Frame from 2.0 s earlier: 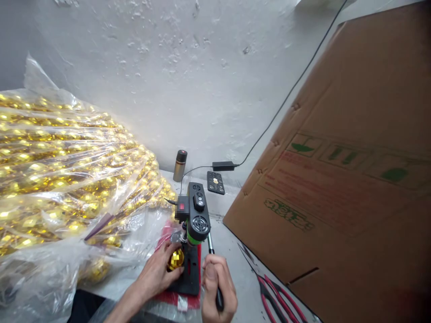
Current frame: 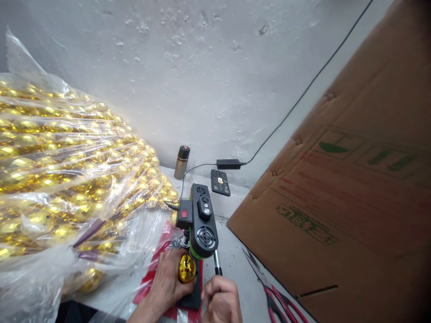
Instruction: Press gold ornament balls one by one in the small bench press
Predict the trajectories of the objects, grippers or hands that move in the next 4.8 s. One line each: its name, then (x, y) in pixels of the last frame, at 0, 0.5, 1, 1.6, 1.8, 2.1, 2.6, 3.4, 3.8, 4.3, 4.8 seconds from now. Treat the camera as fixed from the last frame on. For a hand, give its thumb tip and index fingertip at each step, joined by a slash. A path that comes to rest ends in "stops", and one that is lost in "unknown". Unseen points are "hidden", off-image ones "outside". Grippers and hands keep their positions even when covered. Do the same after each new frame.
gold faceted ornament ball: (187, 267) (187, 267) (187, 267) (187, 267) (183, 290) hidden hidden hidden hidden hidden hidden
gold faceted ornament ball: hidden hidden hidden hidden hidden hidden (140, 229) (178, 260) (181, 266) (187, 264) (186, 264)
metal press lever with black grip: hidden hidden (217, 275) (223, 275) (223, 275) (221, 275) (219, 275) (222, 282) (226, 278) (229, 276) (221, 279)
left hand: (189, 278)/(187, 260) (187, 277)/(187, 259) (188, 277)/(187, 258) (189, 281)/(188, 256) (177, 290)/(175, 264) unknown

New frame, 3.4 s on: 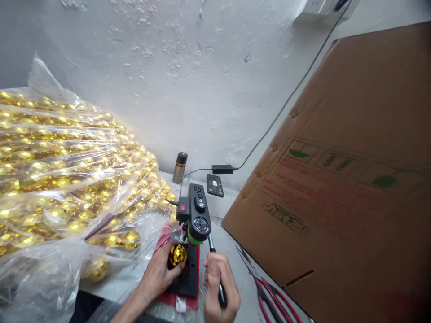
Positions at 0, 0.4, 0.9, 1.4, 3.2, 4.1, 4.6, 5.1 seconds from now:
gold faceted ornament ball: (177, 256) (180, 261) (185, 259) (184, 260) (186, 261) (187, 261) (175, 285) hidden
metal press lever with black grip: (215, 261) (218, 256) (219, 252) (214, 258) hidden (205, 262) (208, 259) (212, 255)
left hand: (180, 264)/(180, 245) (180, 273)/(183, 249) (188, 268)/(186, 250) (189, 269)/(186, 253) (189, 271)/(187, 254) (190, 271)/(188, 253) (174, 281)/(170, 258) (140, 238)/(138, 236)
right hand: (212, 262)/(202, 277) (216, 253)/(206, 267) (218, 247)/(207, 263) (215, 263)/(201, 278) unknown

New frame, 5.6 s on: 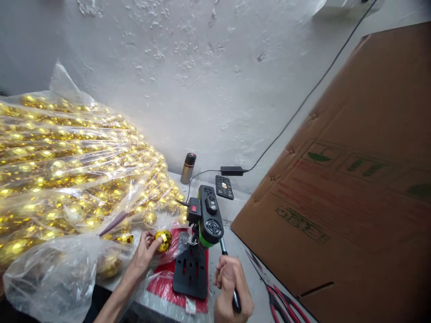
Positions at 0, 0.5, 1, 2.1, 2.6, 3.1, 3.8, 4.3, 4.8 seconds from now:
gold faceted ornament ball: (163, 240) (170, 247) (188, 258) (193, 262) (194, 263) (194, 263) (194, 263) (184, 285) hidden
gold faceted ornament ball: (150, 218) (150, 218) (150, 218) (150, 218) (150, 218) (150, 218) (150, 218) (150, 218) (162, 230)
metal press lever with black grip: (226, 262) (230, 260) (232, 255) hidden hidden (224, 261) (217, 266) hidden hidden
left hand: (160, 237)/(155, 236) (172, 240)/(168, 238) (191, 264)/(187, 245) (197, 272)/(194, 254) (196, 272)/(195, 254) (197, 273)/(195, 253) (198, 272)/(195, 253) (188, 289)/(183, 262) (153, 226)/(158, 214)
right hand: (224, 265)/(215, 277) (230, 259)/(219, 276) (231, 251)/(221, 269) unknown

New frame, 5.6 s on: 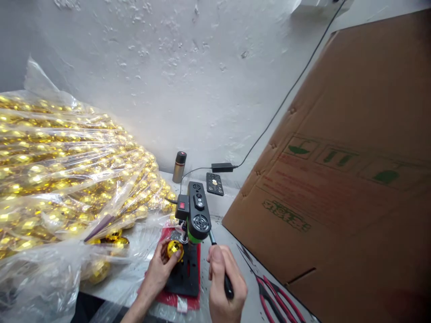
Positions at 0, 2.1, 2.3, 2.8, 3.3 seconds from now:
gold faceted ornament ball: (174, 250) (185, 261) stops
left hand: (178, 249)/(173, 242) (189, 269)/(187, 252) stops

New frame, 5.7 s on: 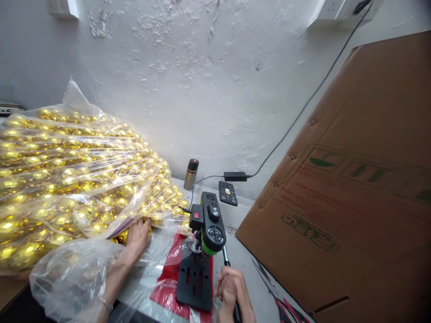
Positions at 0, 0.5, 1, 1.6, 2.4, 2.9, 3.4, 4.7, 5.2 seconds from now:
gold faceted ornament ball: (146, 230) (169, 248) (189, 267) (195, 271) (197, 273) (197, 272) (197, 272) hidden hidden
left hand: (146, 236)/(151, 224) (172, 242)/(173, 238) (194, 275)/(189, 253) (200, 279)/(198, 257) (200, 283)/(200, 261) stops
right hand: (228, 274)/(215, 289) (228, 270)/(218, 287) (232, 265)/(222, 280) (232, 270)/(221, 284) (230, 283)/(216, 302) stops

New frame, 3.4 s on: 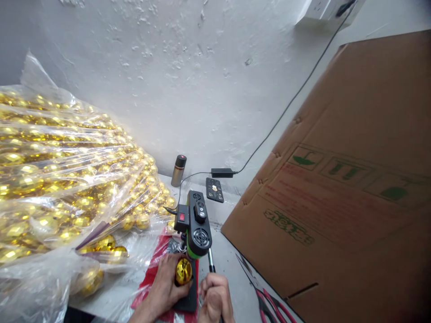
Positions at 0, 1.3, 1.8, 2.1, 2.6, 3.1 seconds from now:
gold faceted ornament ball: (142, 220) (142, 220) (144, 225) (145, 227) (147, 231) (165, 264)

